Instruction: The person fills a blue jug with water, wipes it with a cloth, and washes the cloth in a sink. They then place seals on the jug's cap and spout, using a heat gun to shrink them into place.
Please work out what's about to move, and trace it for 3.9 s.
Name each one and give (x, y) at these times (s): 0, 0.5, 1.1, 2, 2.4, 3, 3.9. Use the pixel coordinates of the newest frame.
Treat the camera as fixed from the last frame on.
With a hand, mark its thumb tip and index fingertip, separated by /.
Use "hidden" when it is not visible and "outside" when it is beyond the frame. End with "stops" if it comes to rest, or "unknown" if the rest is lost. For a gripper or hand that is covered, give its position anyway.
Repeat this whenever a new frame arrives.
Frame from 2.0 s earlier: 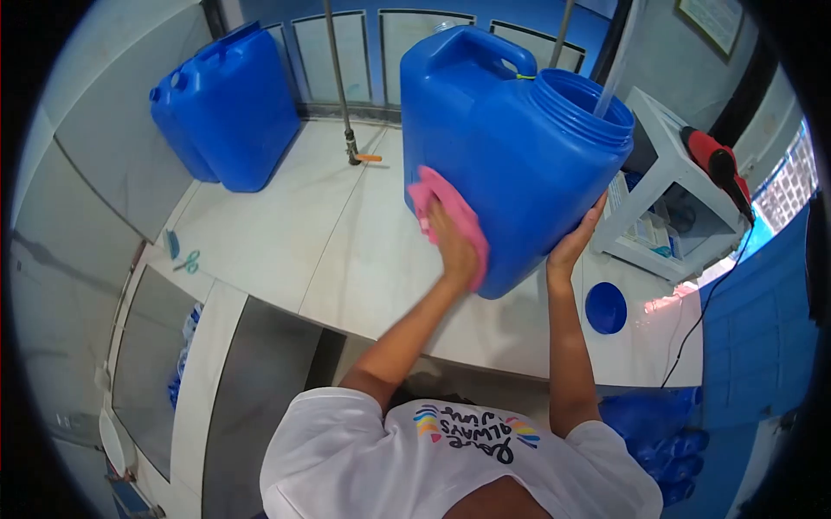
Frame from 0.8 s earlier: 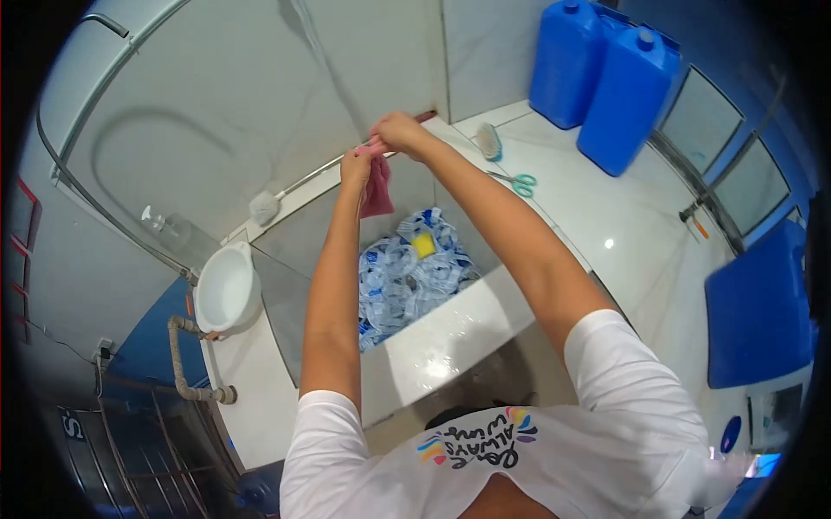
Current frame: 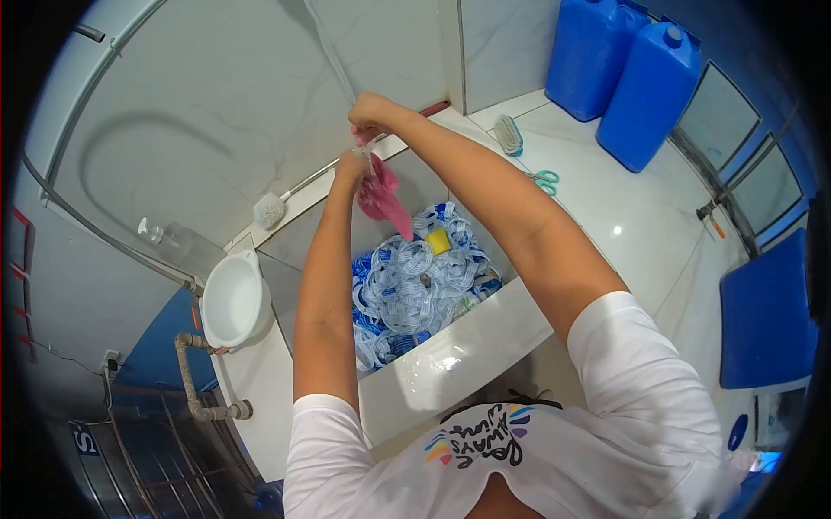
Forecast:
pink cloth: (380, 192) (383, 197) (375, 190) (397, 186) (447, 221) (550, 336) (683, 468)
left hand: (369, 162)/(367, 161) (364, 149)/(358, 146) (360, 198)/(382, 198) (359, 161)/(374, 160) (463, 207)/(451, 210) (597, 388)/(591, 379) (702, 466)/(696, 464)
right hand: (356, 126)/(353, 134) (363, 142)/(353, 142) (361, 172)/(347, 165) (417, 160)/(408, 162) (414, 193)/(408, 205) (541, 304)/(553, 311) (704, 490)/(710, 479)

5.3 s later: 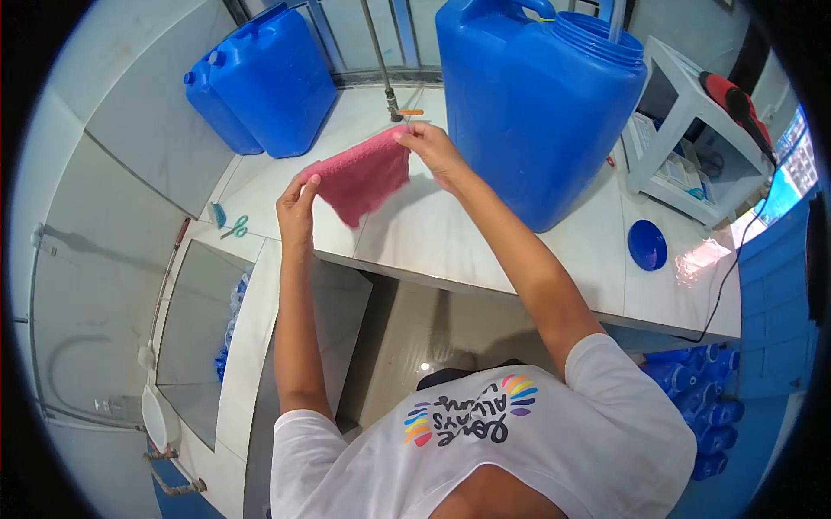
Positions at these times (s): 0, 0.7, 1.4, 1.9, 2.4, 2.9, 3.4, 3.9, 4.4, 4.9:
pink cloth: (361, 174) (404, 209) (423, 211) stops
round blue jug cap: (647, 245) (647, 245) (647, 245) (621, 246) (339, 405) (429, 265) (467, 187) (490, 185) (489, 158) (494, 119)
left hand: (318, 175)/(322, 167) (379, 212)/(360, 203) (638, 260)/(641, 248) (638, 253)/(633, 249) (325, 420)/(334, 424) (417, 274)/(422, 283) (476, 195)/(483, 179) (509, 170)/(515, 166) (517, 133)/(512, 143) (539, 110)/(514, 98)
right hand: (397, 134)/(393, 139) (428, 190)/(436, 183) (576, 120)/(574, 114) (572, 121)/(563, 113) (584, 102)/(573, 97) (576, 108)/(568, 102) (575, 105)/(565, 97) (569, 108)/(563, 102) (582, 115)/(578, 103) (573, 116)/(570, 102)

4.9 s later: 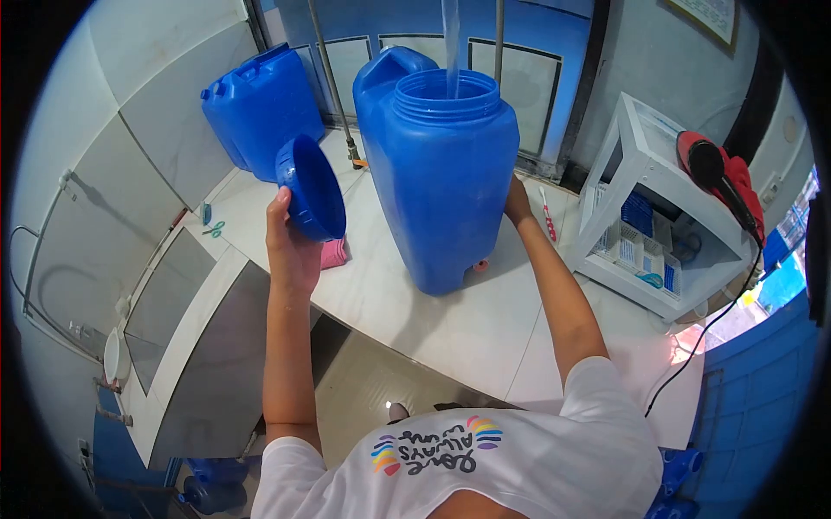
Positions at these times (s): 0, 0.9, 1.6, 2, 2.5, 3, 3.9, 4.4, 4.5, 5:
round blue jug cap: (310, 188) (340, 162) (358, 141) (337, 168) (265, 315) (271, 295) (288, 248) (292, 269) (294, 267) (320, 134)
left hand: (276, 190)/(305, 173) (308, 150)/(329, 142) (325, 126)/(347, 120) (355, 183)/(313, 151) (265, 315)/(261, 316) (272, 371)/(259, 366) (292, 251)/(279, 243) (296, 272)/(279, 258) (298, 268)/(283, 255) (277, 132)/(315, 110)
right hand: (489, 181)/(494, 166) (476, 171)/(475, 159) (495, 182)/(493, 163) (512, 206)/(518, 181) (502, 193)/(512, 173) (488, 189)/(495, 167) (481, 179)/(487, 154) (480, 181)/(483, 156) (479, 182)/(482, 157) (510, 199)/(517, 184)

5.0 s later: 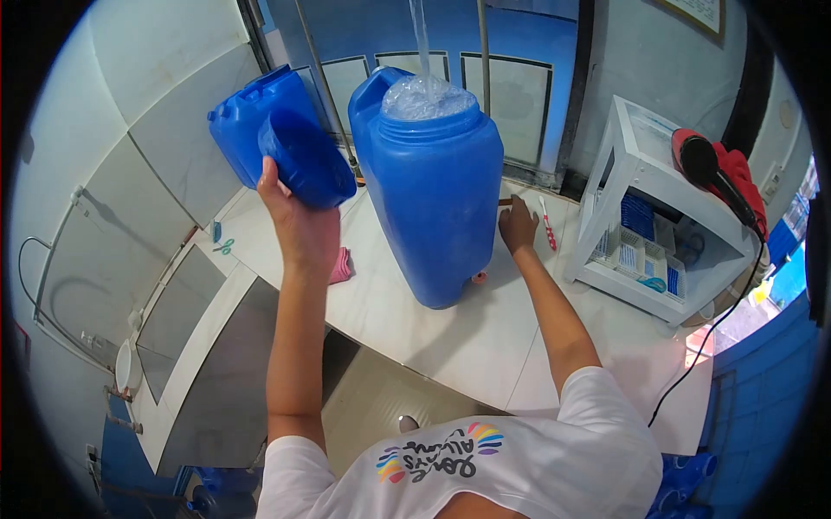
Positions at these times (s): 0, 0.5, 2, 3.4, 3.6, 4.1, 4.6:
round blue jug cap: (308, 160) (361, 105) (342, 103) (446, 105) (459, 101) (429, 108) (418, 110)
left hand: (268, 160)/(305, 137) (356, 105)/(310, 90) (316, 97)/(327, 83) (437, 93)/(444, 87) (441, 91)/(438, 96) (360, 82)/(358, 73) (392, 90)/(374, 73)
right hand: (506, 210)/(513, 195) (507, 222)/(519, 204) (495, 196)/(495, 180) (451, 74)/(430, 77) (449, 70)/(424, 77) (466, 48)/(466, 54) (451, 109)/(461, 131)

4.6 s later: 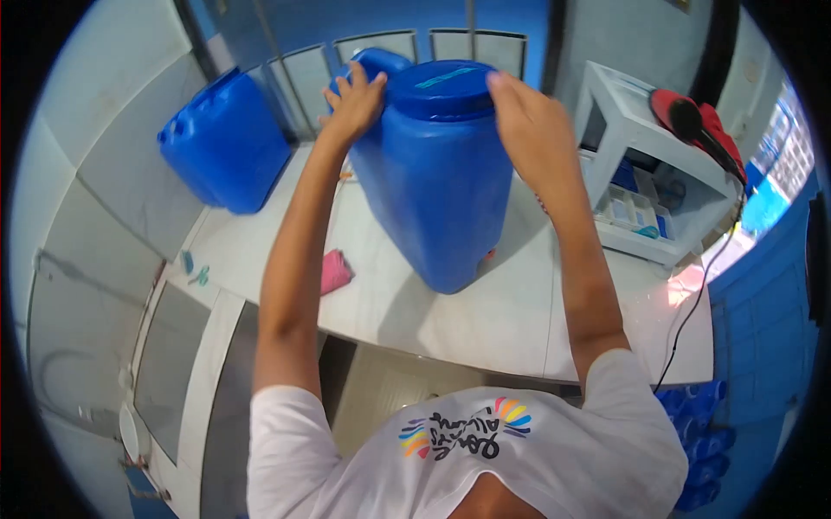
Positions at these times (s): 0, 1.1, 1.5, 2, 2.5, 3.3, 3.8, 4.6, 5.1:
pink cloth: (334, 272) (376, 293) (477, 226) (458, 215) (517, 209) (525, 222) stops
round blue jug cap: (443, 86) (466, 80) stops
printed plastic shrink seal: hidden hidden hidden hidden hidden (598, 181) (645, 205) (466, 96) (467, 80)
left hand: (387, 69)/(359, 54) (486, 111)/(494, 69) (483, 106)/(490, 68) (483, 110)/(494, 71) (486, 110)/(496, 70) (510, 113)/(498, 63) (650, 212)/(645, 177) (403, 74)/(385, 47) (397, 71)/(394, 53)
right hand: (502, 83)/(503, 106) (393, 296)/(376, 289) (488, 222)/(481, 216) (465, 214)/(461, 208) (528, 216)/(523, 208) (606, 172)/(602, 165) (640, 221)/(657, 195) (524, 104)/(516, 75) (531, 76)/(504, 42)

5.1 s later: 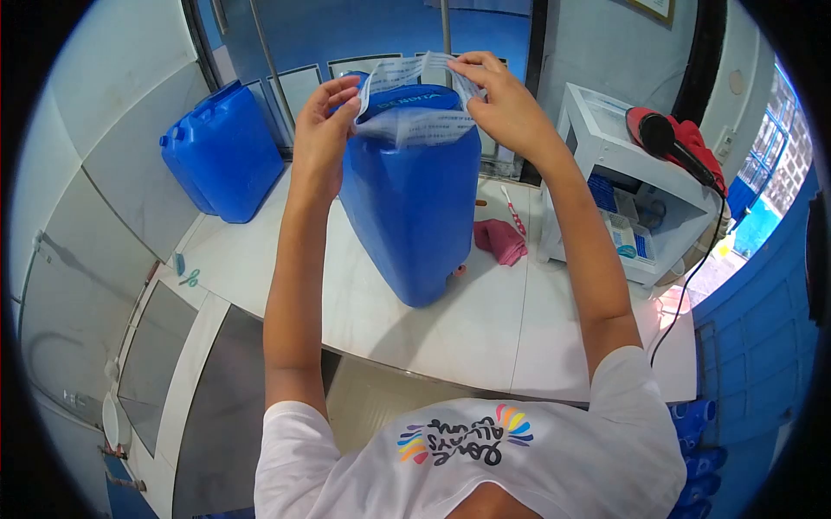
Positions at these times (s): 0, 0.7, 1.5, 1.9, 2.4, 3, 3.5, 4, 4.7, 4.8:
printed plastic shrink seal: (413, 104) (410, 107) (411, 110) (413, 113) (413, 114) (414, 115) (421, 119) (418, 119) stops
red and black heat gun: (654, 132) (654, 132) (654, 132) (654, 132) (654, 132) (654, 132) (654, 133) (688, 108) (618, 224) (616, 222)
left hand: (358, 98)/(358, 81) (356, 106)/(361, 99) (358, 107)/(347, 103) (365, 116)/(357, 107) (364, 98)/(363, 88) (382, 75)/(377, 57) (470, 90)/(464, 82) unknown
right hand: (479, 97)/(456, 67) (447, 78)/(430, 49) (473, 49)/(452, 64) (466, 63)/(435, 81) (469, 62)/(449, 68) (517, 59)/(494, 57) (677, 155)/(675, 143) (690, 139)/(695, 136) (607, 300)/(590, 265) (598, 301)/(585, 264)

